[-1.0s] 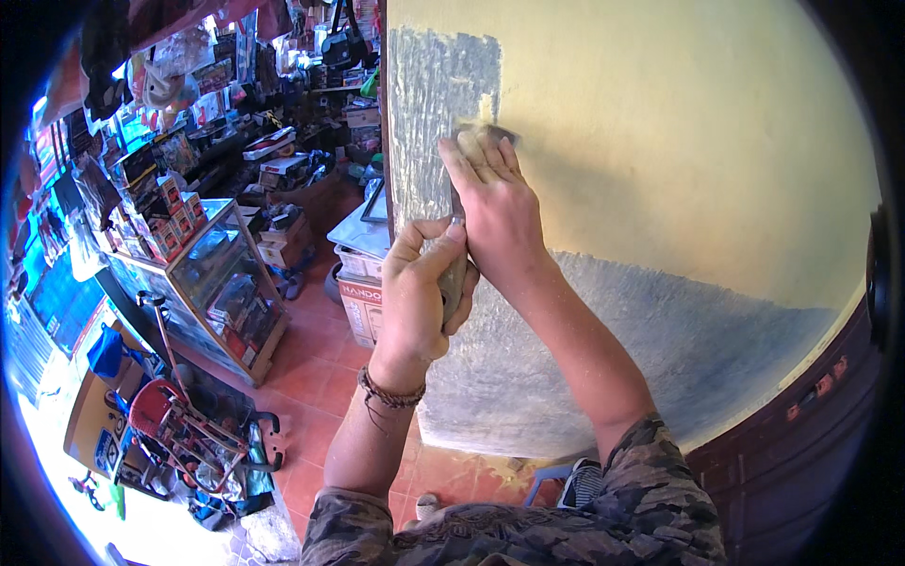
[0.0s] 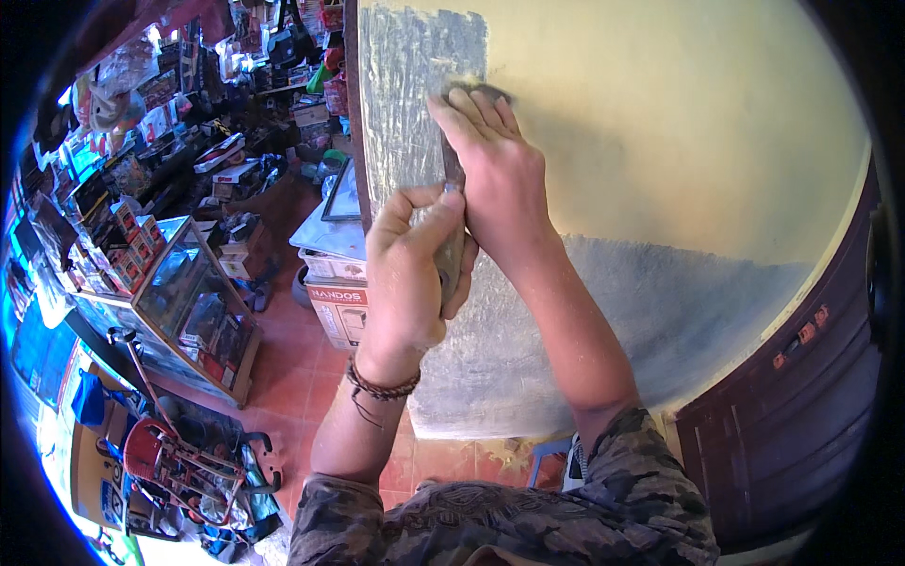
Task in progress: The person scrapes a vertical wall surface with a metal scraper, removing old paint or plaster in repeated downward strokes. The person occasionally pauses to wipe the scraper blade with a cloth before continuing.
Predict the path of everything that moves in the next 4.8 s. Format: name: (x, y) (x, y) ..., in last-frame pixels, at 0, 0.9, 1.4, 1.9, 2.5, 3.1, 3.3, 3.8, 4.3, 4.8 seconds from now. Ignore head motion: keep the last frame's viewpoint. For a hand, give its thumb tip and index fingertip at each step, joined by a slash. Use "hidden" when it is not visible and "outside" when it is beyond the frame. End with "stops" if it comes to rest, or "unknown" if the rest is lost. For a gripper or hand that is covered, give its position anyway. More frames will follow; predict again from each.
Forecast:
metal paint scraper: (460, 184) (446, 232) (439, 432) (532, 455) (610, 495) (596, 494) (594, 496) (565, 497) (531, 496) (532, 439)
left hand: (446, 212)/(455, 217) (431, 267)/(434, 262) (441, 448)/(440, 451) (476, 440)/(474, 433) (358, 124)/(334, 109) (355, 105)/(319, 77) (417, 129)/(370, 78) (482, 257)/(455, 203) (489, 139)/(432, 68) (469, 124)/(415, 58)
right hand: (451, 166)/(450, 119) (440, 213)/(422, 179) (474, 463)/(474, 447) (518, 463)/(516, 475) (602, 500)/(602, 507) (587, 504)/(588, 508) (587, 504)/(587, 506) (544, 509)/(545, 514) (508, 511)/(515, 507) (519, 451)/(519, 458)

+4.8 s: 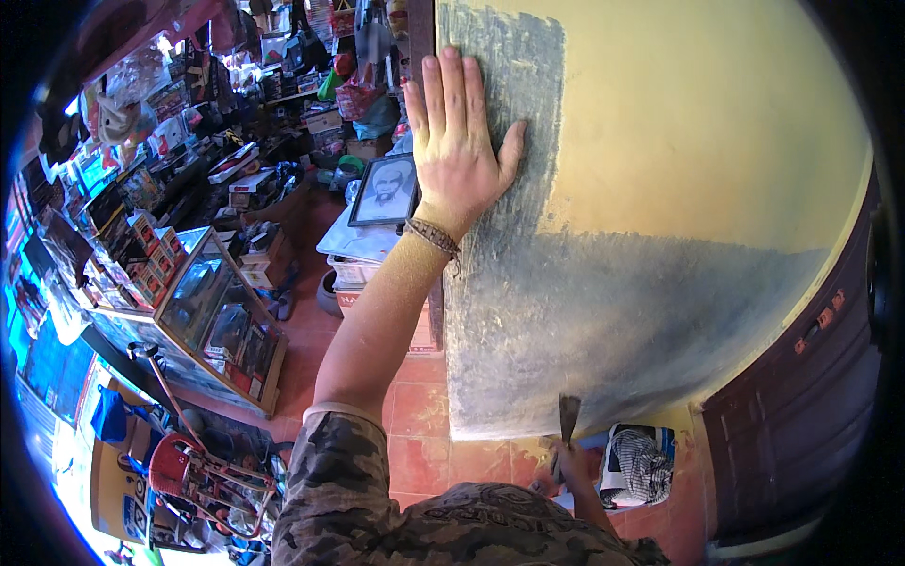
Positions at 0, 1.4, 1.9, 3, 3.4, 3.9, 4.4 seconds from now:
metal paint scraper: (567, 429) (484, 156) (485, 129) (477, 482) (577, 462) (623, 462) (607, 447)
left hand: (515, 126)/(464, 63) (476, 157)/(430, 107) (476, 155)/(434, 109) (442, 421)/(459, 423) (432, 456)/(443, 449) (467, 483)/(466, 485) (482, 466)/(483, 465)
right hand: (555, 441)/(555, 449) (478, 178)/(509, 133) (473, 140)/(510, 100) (488, 508)/(479, 480) (557, 486)/(564, 467) (619, 487)/(621, 479) (610, 473)/(608, 465)

